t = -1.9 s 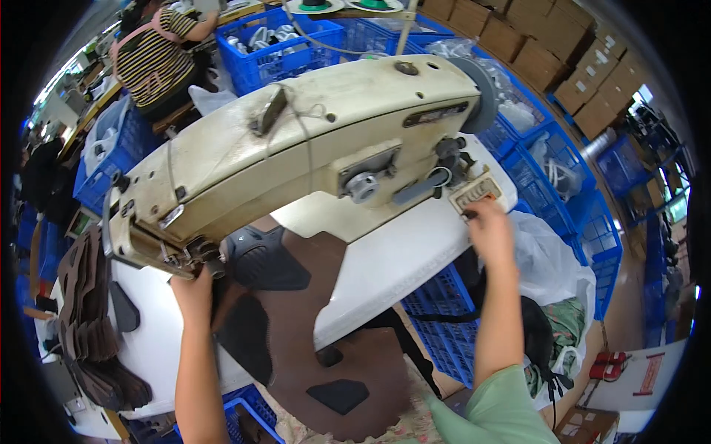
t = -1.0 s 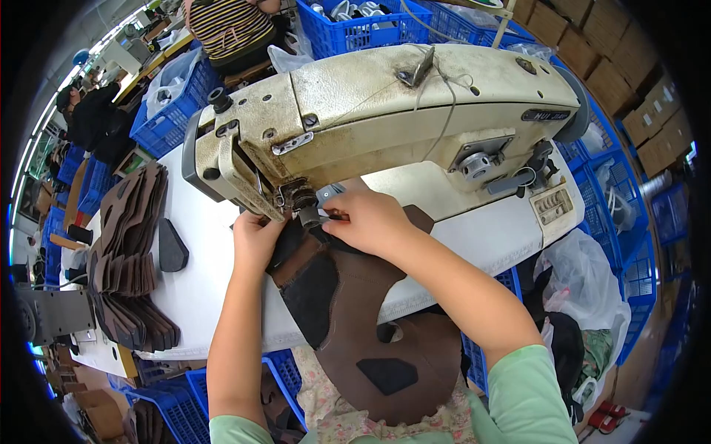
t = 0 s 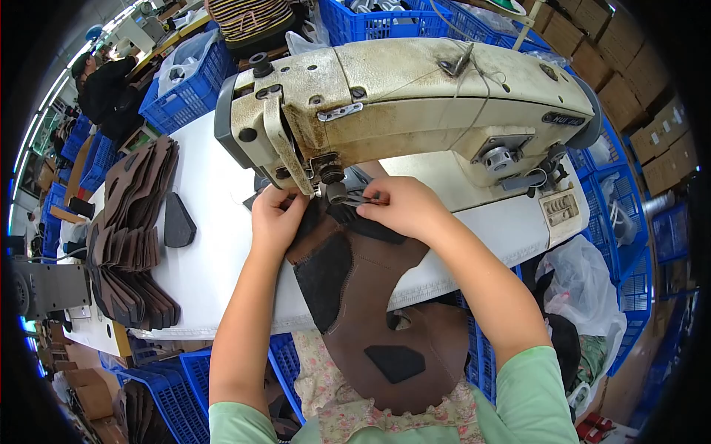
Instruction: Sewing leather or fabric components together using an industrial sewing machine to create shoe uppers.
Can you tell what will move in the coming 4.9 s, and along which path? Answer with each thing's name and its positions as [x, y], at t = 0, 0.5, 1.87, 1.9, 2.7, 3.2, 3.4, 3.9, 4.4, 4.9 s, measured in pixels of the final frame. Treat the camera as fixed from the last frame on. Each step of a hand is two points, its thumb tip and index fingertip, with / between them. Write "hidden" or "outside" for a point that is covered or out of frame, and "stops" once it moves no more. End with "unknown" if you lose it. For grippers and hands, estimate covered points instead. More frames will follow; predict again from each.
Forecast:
orange-handled thread snips: [362, 200] [380, 211] [381, 211] stops
left hand: [305, 193]/[304, 192] [304, 211]/[309, 198] [255, 300]/[258, 299] [258, 306]/[259, 305] [309, 185]/[303, 183] [310, 178]/[308, 175] [307, 178]/[305, 176] [263, 224]/[253, 227] [261, 236]/[261, 243] [290, 188]/[292, 190]
right hand: [361, 213]/[371, 201] [372, 220]/[380, 208] [374, 224]/[381, 209] [375, 224]/[381, 209] [379, 217]/[386, 201] stops

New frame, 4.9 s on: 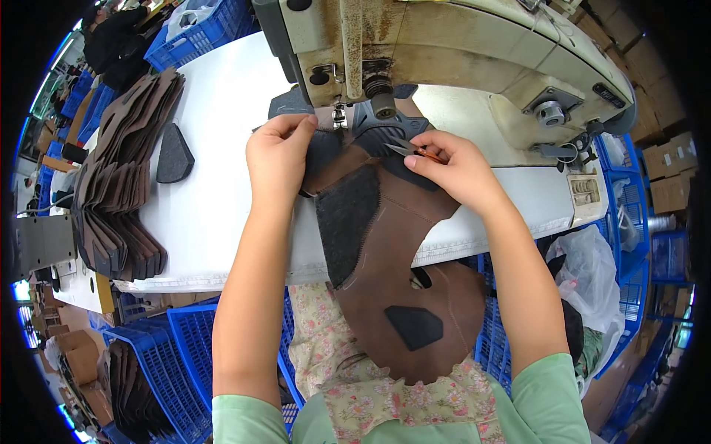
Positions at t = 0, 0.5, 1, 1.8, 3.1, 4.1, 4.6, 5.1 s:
brown leather shoe upper with black patches: [391, 228] [390, 230] [390, 230] [387, 198] [416, 211] [389, 221] [389, 222] [383, 237]
orange-handled thread snips: [416, 152] [415, 153] [414, 155] [341, 262] [572, 193] [580, 188] stops
left hand: [312, 116]/[313, 120] [330, 116]/[323, 119] [236, 231]/[232, 241] [303, 334]/[307, 324] [281, 300]/[289, 293] [235, 317]/[229, 312] [281, 325]/[289, 318] [326, 119]/[324, 114]
right hand: [407, 163]/[415, 147] [407, 163]/[415, 148] [406, 165]/[413, 150] [370, 270]/[352, 246] [573, 202]/[572, 180] [361, 139]/[370, 141] [355, 126]/[365, 129] [350, 128]/[354, 126]

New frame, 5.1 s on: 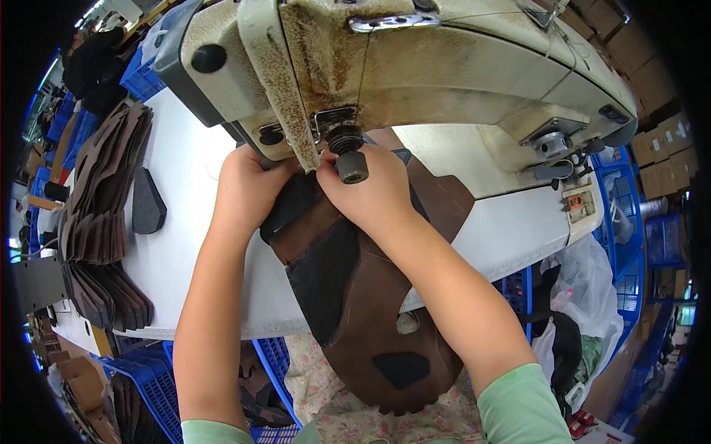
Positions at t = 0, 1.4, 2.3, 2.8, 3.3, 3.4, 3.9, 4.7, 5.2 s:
right hand: [322, 167]/[327, 162] [317, 163]/[323, 164] [316, 163]/[319, 160] [315, 163]/[317, 159] [315, 162]/[318, 158] [316, 162]/[319, 160] [321, 167]/[329, 173] [343, 161]/[344, 156] [317, 187]/[319, 173]

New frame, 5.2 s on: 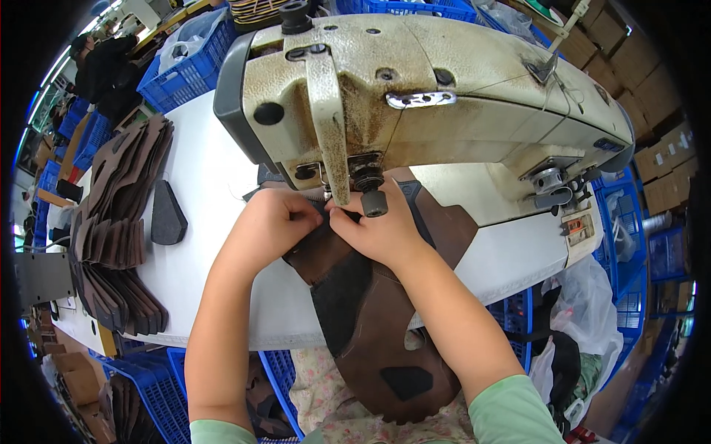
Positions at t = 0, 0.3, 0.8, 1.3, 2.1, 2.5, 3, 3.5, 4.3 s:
brown leather shoe upper with black patches: [380, 294] [381, 295] [380, 299] [383, 290] [404, 251] [409, 254] [410, 251] [412, 248] [386, 265]
left hand: [312, 223]/[312, 215] [295, 176]/[289, 168] [288, 272]/[317, 236] [287, 250]/[320, 220] [292, 263]/[313, 228] [291, 259]/[312, 227] [289, 246]/[310, 219] [284, 237]/[308, 210] [284, 233]/[307, 208]
right hand: [336, 214]/[338, 201] [339, 210]/[347, 207] [346, 239]/[352, 213] [348, 228]/[351, 203] [326, 287]/[332, 253] [327, 285]/[333, 253] [324, 273]/[329, 243] [318, 263]/[324, 236] [372, 418]/[373, 375]

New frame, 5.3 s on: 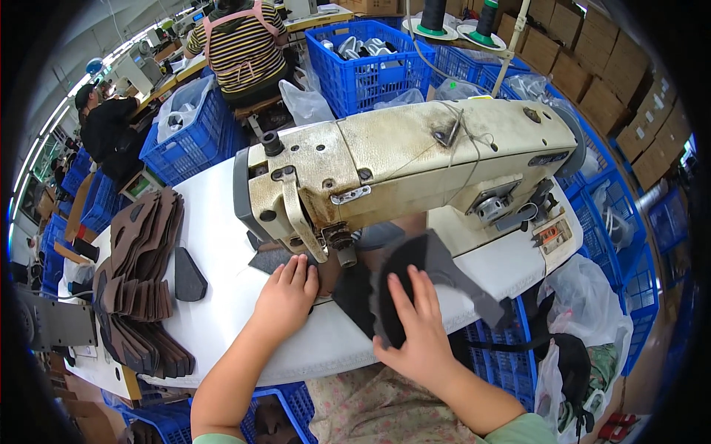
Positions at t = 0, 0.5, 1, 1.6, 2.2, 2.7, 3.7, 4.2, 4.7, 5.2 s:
brown leather shoe upper with black patches: [372, 283] [356, 266] [359, 257] [363, 256] [369, 253] [370, 249] [377, 238] [381, 234] [388, 232] [390, 230]
left hand: [307, 291]/[311, 266] [322, 298]/[319, 267] [313, 302]/[320, 269] [307, 292]/[321, 270] [305, 289]/[318, 270] [309, 288]/[316, 276] [310, 274]/[313, 269] [307, 263]/[309, 258] [307, 257]/[312, 252] [303, 257]/[307, 255]
right hand: [377, 339]/[393, 276] [393, 290]/[396, 252] [350, 277]/[349, 266] [355, 286]/[341, 272] [350, 287]/[337, 274] [348, 285]/[333, 272] [354, 260]/[347, 254] [347, 253]/[343, 247] stops

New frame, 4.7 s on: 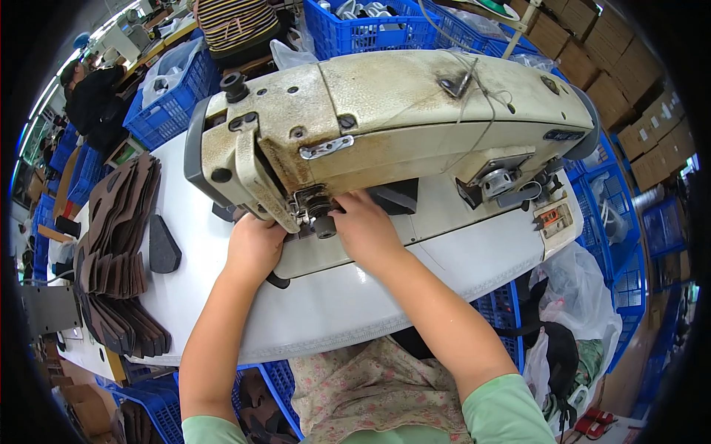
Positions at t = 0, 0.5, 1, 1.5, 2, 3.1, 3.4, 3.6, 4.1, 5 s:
brown leather shoe upper with black patches: [375, 200] [378, 198] [380, 197] [378, 194] [360, 197] [355, 194] [230, 193] [225, 175] [223, 167] [225, 165]
orange-handled thread snips: [548, 218] [548, 218] [548, 218] [548, 218] [548, 218] [541, 224] [546, 225] [504, 278] [271, 252] [266, 246]
left hand: [285, 225]/[291, 220] [281, 225]/[286, 223] [283, 226]/[287, 225] [282, 227]/[288, 222] [280, 227]/[291, 217] [290, 212]/[306, 193] [268, 216]/[273, 204] [241, 227]/[244, 203] [227, 221]/[225, 201] [228, 222]/[225, 200]
right hand: [329, 219]/[324, 209] [330, 223]/[322, 212] [333, 224]/[322, 212] [329, 224]/[324, 213] [590, 168]/[587, 159] [545, 230]/[544, 226] [544, 228]/[545, 222] [499, 266]/[498, 263] [259, 225]/[250, 237] [251, 219]/[248, 226]

